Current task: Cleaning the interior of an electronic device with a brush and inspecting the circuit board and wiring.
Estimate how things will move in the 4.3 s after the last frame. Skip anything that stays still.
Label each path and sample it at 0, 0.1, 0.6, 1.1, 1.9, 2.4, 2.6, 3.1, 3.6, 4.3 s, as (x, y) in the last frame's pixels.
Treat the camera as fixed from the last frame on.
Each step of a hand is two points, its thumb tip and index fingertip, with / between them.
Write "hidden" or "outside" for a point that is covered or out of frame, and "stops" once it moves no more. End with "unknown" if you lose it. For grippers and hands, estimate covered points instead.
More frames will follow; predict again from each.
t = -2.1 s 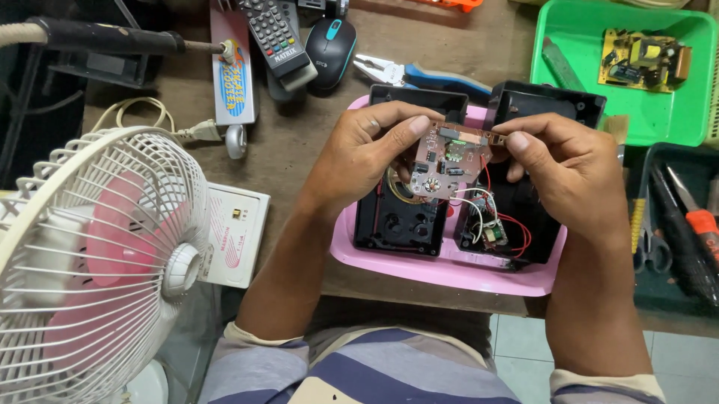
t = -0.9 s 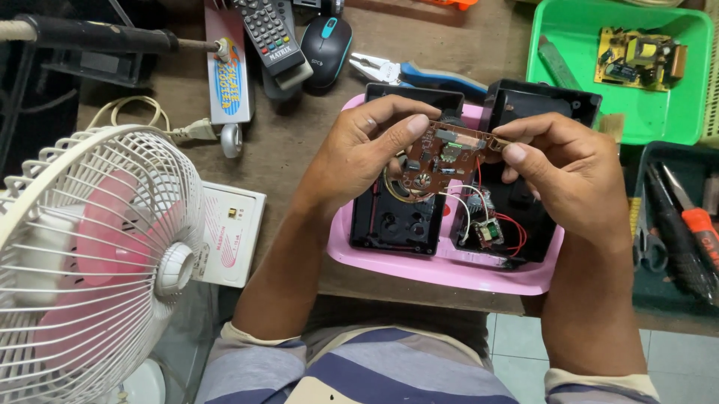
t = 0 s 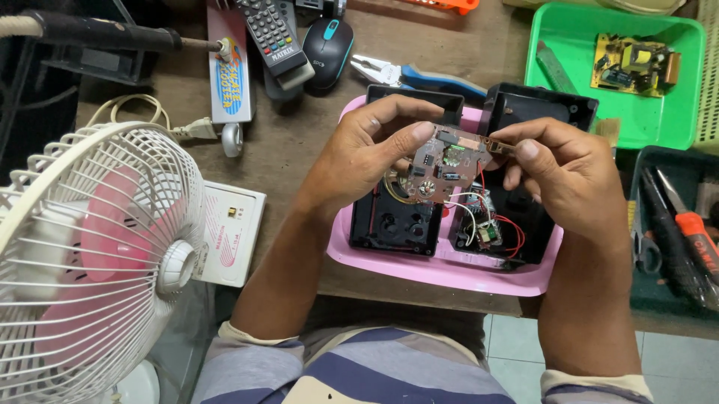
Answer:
brown circuit board: (446, 163) (445, 161) (450, 162) (458, 161) (445, 137) (442, 155) (443, 168) stops
thin red wire: (482, 176) (482, 176) (482, 176) (482, 176) (482, 176) (546, 164) (576, 159) (546, 155) (519, 152) (553, 157)
left hand: (428, 127)/(441, 115) (428, 126)/(440, 115) (430, 133)/(442, 114) (430, 136)/(451, 120) (419, 123)/(438, 105) (415, 134)/(436, 116) (416, 146)/(439, 129) (418, 155)/(443, 134) stops
right hand: (520, 144)/(498, 137) (516, 147)/(496, 139) (518, 152)/(504, 141) (524, 148)/(508, 136) (525, 136)/(510, 125) (484, 161)/(477, 166) (478, 175)/(469, 181) (492, 176)/(479, 171) (534, 163)/(531, 166) (592, 154)/(589, 156)

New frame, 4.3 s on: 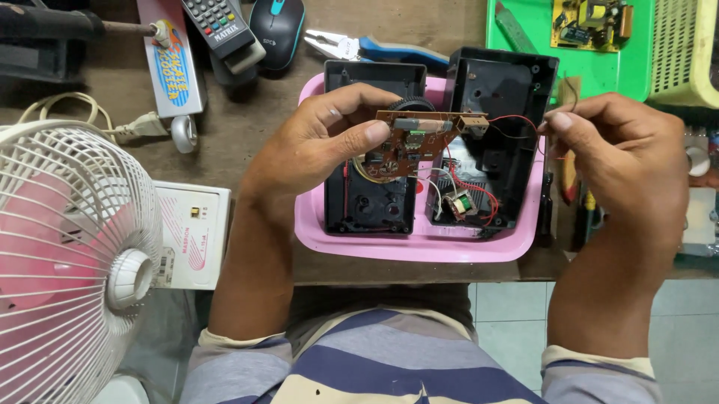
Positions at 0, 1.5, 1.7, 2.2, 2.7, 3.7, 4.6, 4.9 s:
brown circuit board: (410, 143) (411, 138) (409, 137) (412, 137) (414, 140) (445, 117) (449, 107) (452, 106)
thin red wire: (519, 118) (525, 122) (507, 119) (487, 132) stops
left hand: (383, 130)/(401, 106) (383, 124)/(402, 98) (383, 121)/(406, 95) (385, 123)/(408, 96) (388, 124)/(408, 99) (385, 116)/(408, 101) (403, 150)/(406, 150) (394, 133)/(397, 137)
right hand: (557, 113)/(554, 116) (672, 97)/(665, 71) (543, 105)/(533, 94) (488, 98)/(466, 98) (483, 117)/(469, 110) (521, 96)/(503, 92) (528, 89)/(510, 89) (532, 88)/(514, 89)

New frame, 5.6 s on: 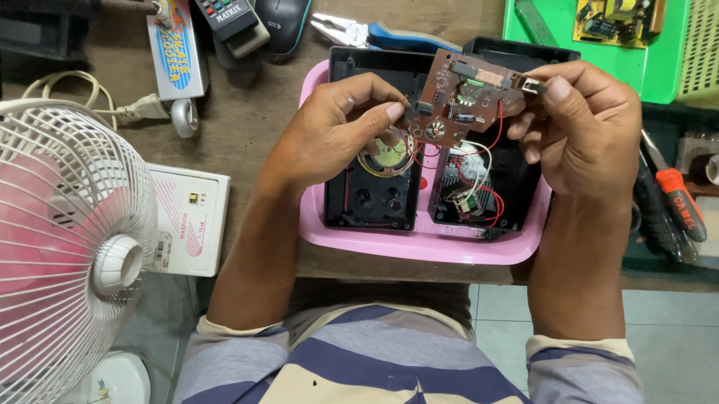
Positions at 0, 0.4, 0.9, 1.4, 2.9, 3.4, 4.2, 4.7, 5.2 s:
brown circuit board: (463, 99) (456, 106) (443, 123) (439, 116) (432, 107) stops
thin red wire: (500, 123) (500, 123) (500, 123) (484, 123) (519, 117) (520, 122) (523, 121) (541, 112) (541, 119)
left hand: (398, 109)/(406, 113) (395, 97)/(423, 91) (410, 116)/(431, 93) (407, 111)/(426, 92) (402, 106)/(416, 90) stops
right hand: (548, 83)/(531, 80) (541, 90)/(525, 84) (523, 101)/(505, 94) (486, 139)/(487, 129) (544, 156)/(540, 155) (555, 184)/(547, 163) (568, 204)/(559, 190) (606, 202)/(594, 175) (616, 193)/(594, 191)

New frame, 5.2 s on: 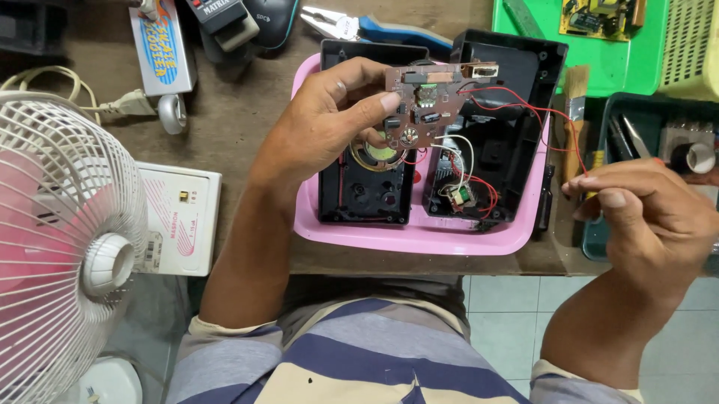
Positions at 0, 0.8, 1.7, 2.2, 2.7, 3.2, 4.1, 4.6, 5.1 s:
brown circuit board: (425, 103) (425, 102) (423, 103) (424, 103) (425, 105) (428, 108) (434, 110) (430, 110) (412, 93)
thin red wire: (537, 110) (534, 124) (531, 133) (520, 147) (517, 105) stops
left hand: (395, 100)/(409, 86) (395, 99)/(409, 89) (394, 100)/(408, 88) (395, 101)/(408, 91) (396, 101)/(407, 91) (395, 105)/(409, 90) (423, 134)/(421, 68) (420, 129)/(422, 71) (406, 116)/(401, 67)
right hand: (608, 183)/(586, 181) (626, 162)/(622, 167) (617, 162)/(619, 179) (606, 162)/(616, 163) (634, 145)/(628, 132) (482, 112)/(499, 58) (469, 114)/(487, 77) (465, 119)/(480, 77) (494, 117)/(500, 77)

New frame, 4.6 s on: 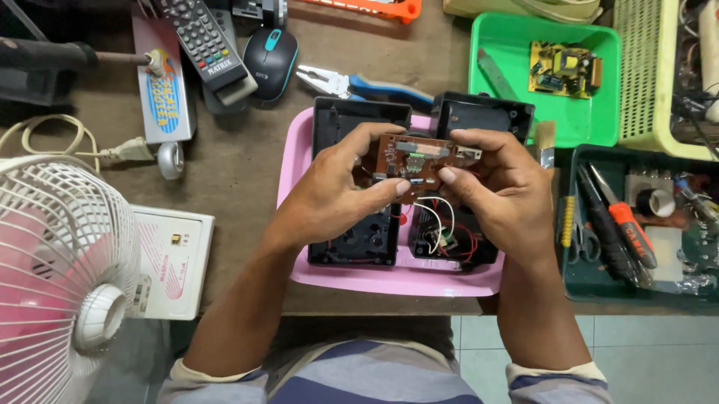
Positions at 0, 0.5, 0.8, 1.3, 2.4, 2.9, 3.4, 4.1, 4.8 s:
brown circuit board: (413, 165) (398, 150) (397, 149) (391, 147) (377, 146) (376, 147) (376, 146) (377, 148) (390, 158)
black power adapter with cable: hidden hidden hidden hidden hidden hidden outside outside (492, 3)
left hand: (405, 184)/(406, 132) (392, 171)/(388, 127) (389, 170)/(384, 107) (388, 170)/(376, 120) (392, 161)/(365, 110) (384, 157)/(362, 114) (380, 148)/(362, 113) (374, 145)/(360, 112) outside
right hand: (446, 173)/(458, 136) (471, 171)/(475, 137) (478, 181)/(474, 154) outside outside unknown

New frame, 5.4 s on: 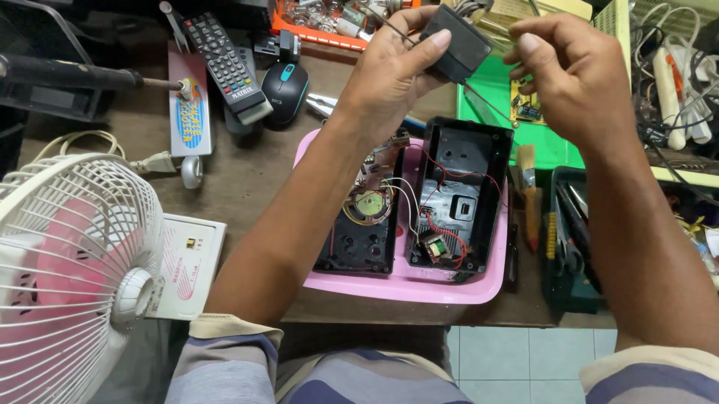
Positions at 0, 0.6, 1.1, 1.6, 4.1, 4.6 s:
black power adapter with cable: (456, 45) (473, 42) (494, 24) (505, 41) hidden hidden
left hand: (443, 37)/(441, 14) (461, 22)/(472, 28) (464, 84)/(470, 11) (476, 38)/(497, 25) (304, 128)/(316, 117) (337, 115)/(321, 138)
right hand: (526, 40)/(512, 30) (514, 27)/outside unknown

